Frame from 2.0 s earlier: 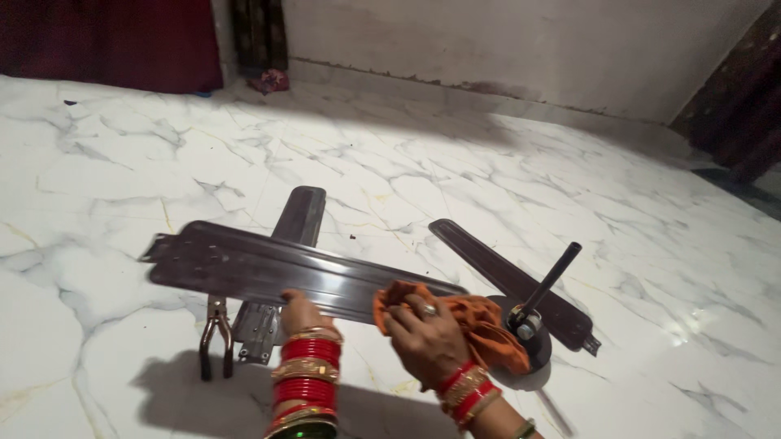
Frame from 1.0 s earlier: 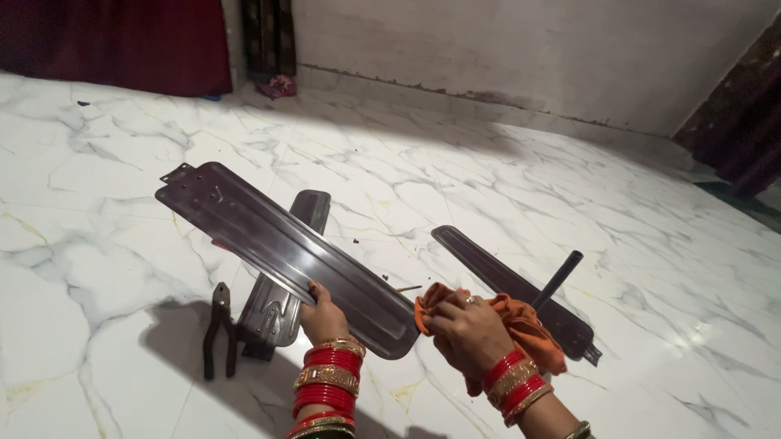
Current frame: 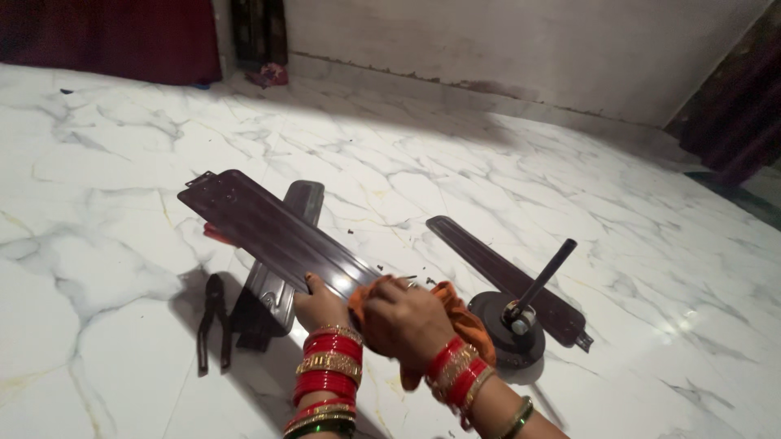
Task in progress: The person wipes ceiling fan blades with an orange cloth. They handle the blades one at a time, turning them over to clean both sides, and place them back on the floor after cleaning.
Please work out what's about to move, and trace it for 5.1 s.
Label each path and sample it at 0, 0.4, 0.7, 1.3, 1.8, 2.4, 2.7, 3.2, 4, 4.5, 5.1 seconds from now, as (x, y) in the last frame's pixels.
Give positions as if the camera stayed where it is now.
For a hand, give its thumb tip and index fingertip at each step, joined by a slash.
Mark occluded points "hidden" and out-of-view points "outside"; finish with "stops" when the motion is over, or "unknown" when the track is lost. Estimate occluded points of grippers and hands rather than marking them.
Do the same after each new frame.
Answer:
dark brown fan blade: (293, 251) (298, 245) (303, 242) (322, 241) (341, 256) (353, 250) (356, 261) (368, 241) (339, 283) (360, 271) (364, 261)
orange cloth: (437, 322) (434, 334) (436, 316) (431, 319) (439, 321) (423, 314) (427, 317) (416, 292) (428, 347) (425, 304) (420, 283)
left hand: (307, 269)/(317, 288) (308, 268)/(317, 286) (318, 264)/(321, 282) (331, 264)/(329, 281) (344, 278)/(341, 293) (333, 265)/(350, 285) (318, 256)/(351, 278) (344, 251)/(366, 282) (320, 276)/(324, 300) (344, 273)/(341, 293) (350, 268)/(349, 291)
right hand: (370, 326)/(372, 309) (363, 339)/(364, 327) (377, 302)/(384, 295) (375, 305)/(382, 293) (378, 305)/(385, 289) (363, 301)/(360, 291) (363, 308)/(361, 303) (360, 283)/(362, 272) (375, 365)/(373, 350) (375, 294)/(377, 281) (377, 271)/(383, 263)

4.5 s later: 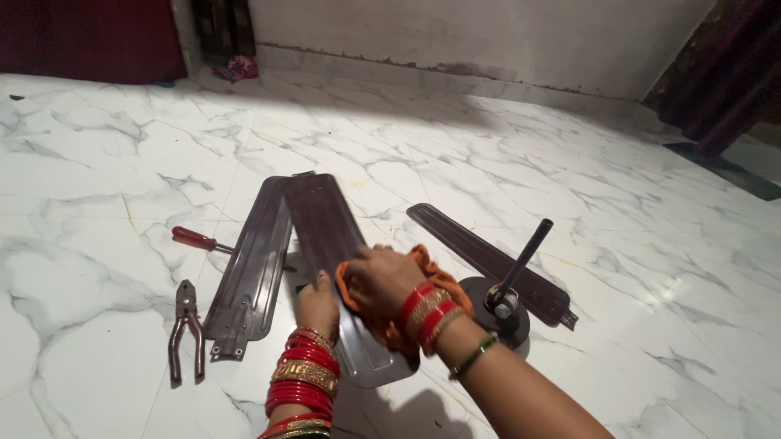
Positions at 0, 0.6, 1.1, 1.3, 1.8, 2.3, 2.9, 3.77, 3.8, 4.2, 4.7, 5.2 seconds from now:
dark brown fan blade: (338, 266) (342, 255) (337, 266) (339, 251) (384, 261) (371, 239) (374, 260) (366, 262) (365, 265) (302, 263) (305, 255) (283, 255)
orange cloth: (403, 296) (396, 275) (406, 339) (401, 314) (417, 263) (412, 304) (403, 260) (388, 251) (388, 256) (383, 331) (382, 316) (385, 337)
left hand: (321, 269)/(321, 289) (327, 264)/(328, 286) (319, 272)/(332, 298) (324, 260)/(331, 286) (352, 249)/(360, 282) (329, 239)/(352, 272) (330, 250)/(361, 267) (350, 263)/(352, 287) (348, 264)/(351, 286) (293, 276)/(302, 299) (302, 266)/(302, 290) (278, 268)/(287, 291)
right hand: (350, 289)/(352, 275) (352, 265)/(358, 257) (359, 338)/(363, 325) (361, 309)/(363, 293) (384, 253)/(385, 239) (350, 314)/(356, 296) (335, 262)/(336, 256) (368, 231)/(370, 214) (368, 233)/(370, 215) (358, 305)/(368, 282) (363, 267)/(372, 275) (360, 287)/(367, 286)

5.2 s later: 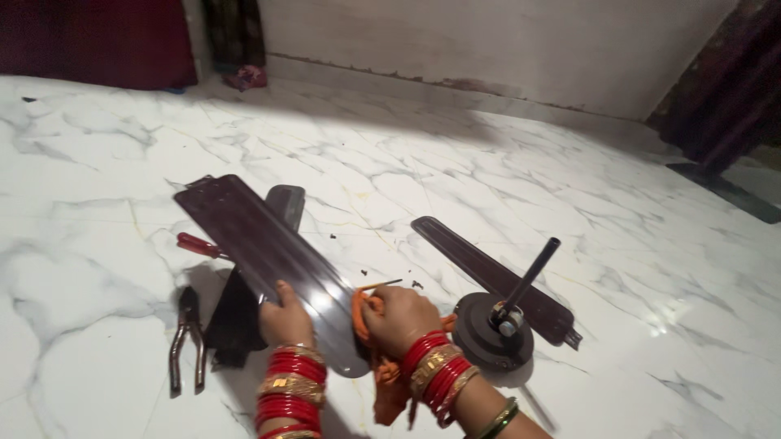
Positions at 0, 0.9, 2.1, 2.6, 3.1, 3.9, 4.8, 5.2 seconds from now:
dark brown fan blade: (283, 266) (325, 256) (318, 233) (341, 183) (335, 194) (330, 215) (325, 204) (335, 201)
orange cloth: (386, 351) (393, 319) (404, 306) (419, 262) (409, 288) (411, 311) (439, 307) (438, 307)
left hand: (277, 278)/(286, 302) (328, 274)/(328, 302) (311, 253)/(329, 267) (329, 187)/(332, 208) (321, 205)/(323, 220) (320, 228)/(321, 247) (320, 220)/(324, 237) (326, 218)/(329, 234)
right hand: (361, 300)/(367, 298) (372, 263)/(380, 280) (363, 307)/(362, 278) (398, 246)/(402, 231) (380, 277)/(388, 257) (383, 303)/(383, 292) (396, 321)/(397, 298) (397, 316)/(391, 301)

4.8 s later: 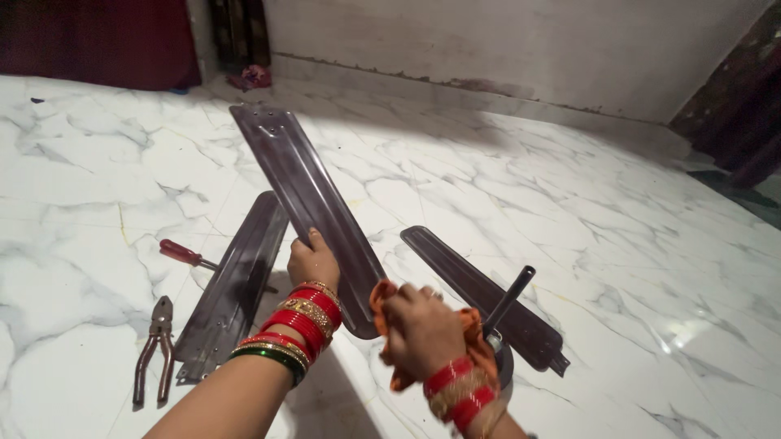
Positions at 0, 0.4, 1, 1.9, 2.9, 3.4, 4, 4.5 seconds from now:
dark brown fan blade: (316, 213) (326, 211) (344, 217) (357, 235) (321, 229) (374, 249) (360, 228) (371, 242)
orange cloth: (427, 332) (426, 332) (420, 342) (387, 323) (418, 351) (395, 294) (358, 338) (365, 330)
left hand: (308, 230)/(315, 248) (315, 228)/(319, 245) (330, 228)/(339, 249) (338, 236)/(340, 260) (301, 227)/(309, 253) (350, 250)/(364, 262) (336, 231)/(348, 249) (348, 236)/(359, 254)
right hand: (379, 344)/(382, 318) (381, 338)/(376, 322) (367, 349)/(357, 328) (336, 332)/(343, 308) (381, 344)/(377, 320) (414, 239)/(405, 220) (364, 360)/(359, 312) (375, 351)/(356, 325)

